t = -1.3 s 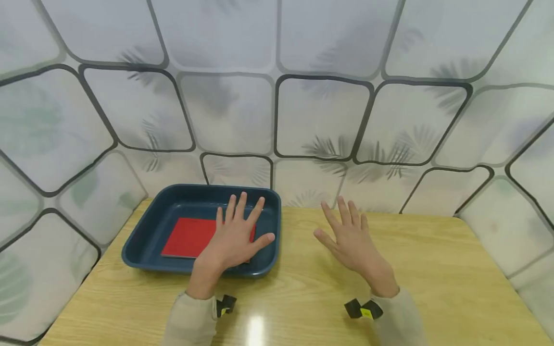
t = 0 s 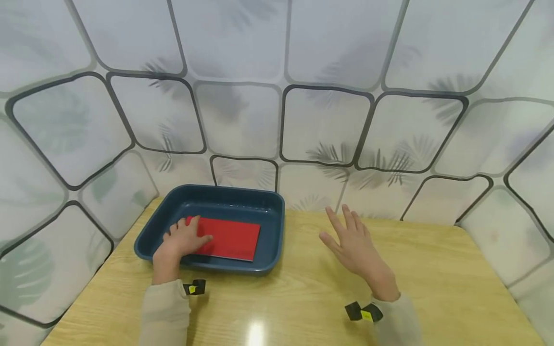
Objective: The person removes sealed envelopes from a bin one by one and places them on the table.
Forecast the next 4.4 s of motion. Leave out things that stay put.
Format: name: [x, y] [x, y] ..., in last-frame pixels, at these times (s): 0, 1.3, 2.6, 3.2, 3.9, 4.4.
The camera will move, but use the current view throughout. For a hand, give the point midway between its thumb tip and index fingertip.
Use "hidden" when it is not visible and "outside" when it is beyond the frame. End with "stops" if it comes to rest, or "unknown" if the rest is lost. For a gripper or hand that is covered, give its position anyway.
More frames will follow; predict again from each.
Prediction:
left hand: [205, 228] [159, 215] [161, 219] stops
right hand: [324, 222] [285, 231] [217, 240] [222, 243] stops

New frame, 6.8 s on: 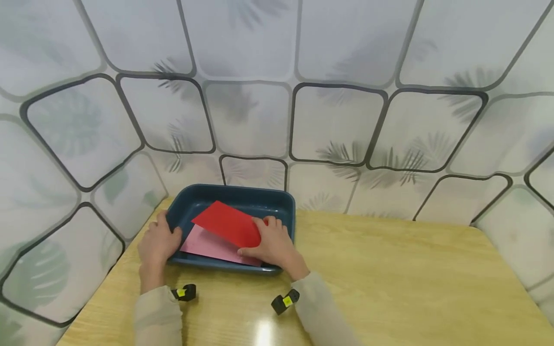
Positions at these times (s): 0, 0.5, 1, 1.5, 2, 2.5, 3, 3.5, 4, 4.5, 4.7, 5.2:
red envelope: [231, 225] [229, 216] [243, 198] [275, 188] [298, 190] [331, 194] [339, 210] [342, 230] [343, 239] [338, 243] [328, 243] [318, 251]
right hand: [246, 233] [244, 229] [258, 215] [284, 203] [304, 203] [330, 205] [342, 216] [344, 243] [341, 254] [335, 253] [330, 255] [327, 252]

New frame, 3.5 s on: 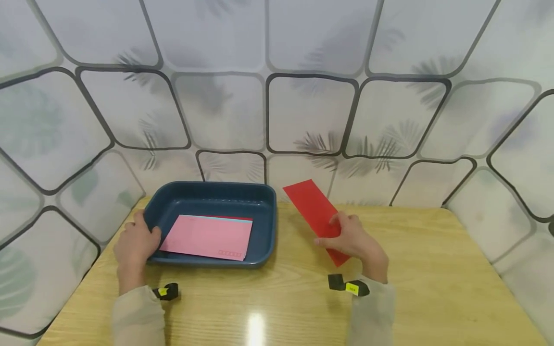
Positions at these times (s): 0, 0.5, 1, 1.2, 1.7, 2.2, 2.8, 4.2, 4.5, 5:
red envelope: [319, 219] [321, 228] [317, 232] [307, 233] [299, 241] [304, 237] stops
right hand: [324, 232] [321, 243] [315, 242] [311, 245] [308, 243] [316, 238] [316, 235] [291, 212] [283, 213] [263, 224]

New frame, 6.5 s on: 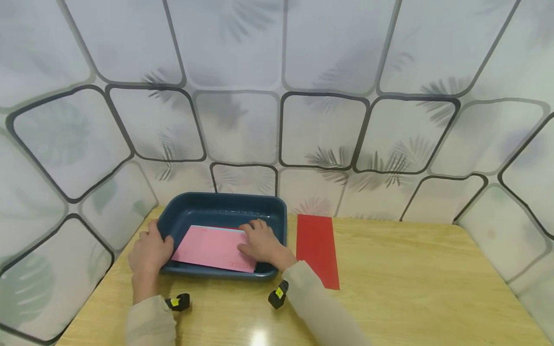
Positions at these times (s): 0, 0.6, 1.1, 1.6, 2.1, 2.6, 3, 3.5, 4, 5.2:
pink envelope: [217, 248] [218, 248] [218, 248] [218, 247] [218, 247] [218, 245] [220, 244] [221, 243] [220, 243] [228, 222]
right hand: [239, 236] [238, 242] [240, 244] [241, 245] [242, 243] [243, 242] [242, 241] [249, 233] [246, 231] [258, 221]

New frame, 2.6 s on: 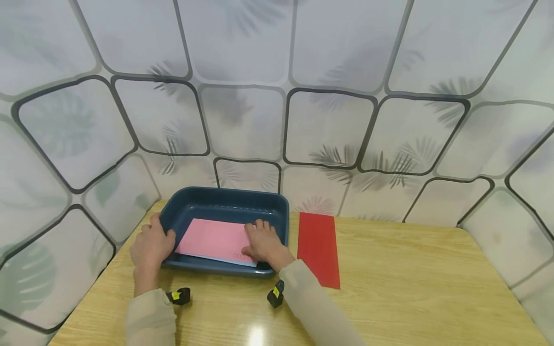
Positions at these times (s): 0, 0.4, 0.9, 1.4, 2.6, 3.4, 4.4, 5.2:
pink envelope: [220, 241] [221, 240] [223, 239] [221, 239] [231, 219] [256, 211] [274, 207] [282, 207]
right hand: [244, 238] [244, 238] [251, 230] [248, 228] [260, 218] [284, 220] [292, 222] [301, 220]

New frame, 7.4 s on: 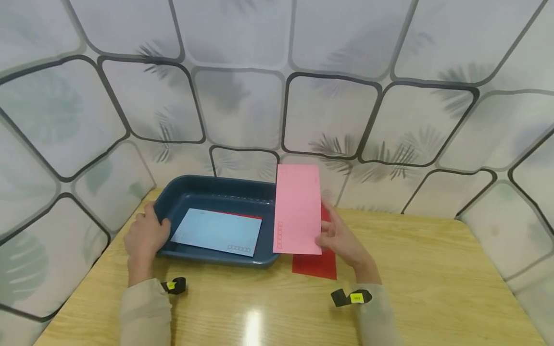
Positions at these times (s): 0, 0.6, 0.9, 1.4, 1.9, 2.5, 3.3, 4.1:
pink envelope: [298, 209] [321, 223] [325, 233] [326, 233] [326, 239] stops
right hand: [316, 219] [342, 230] [342, 233] [340, 238] [338, 244] [337, 248] [338, 250] [341, 247]

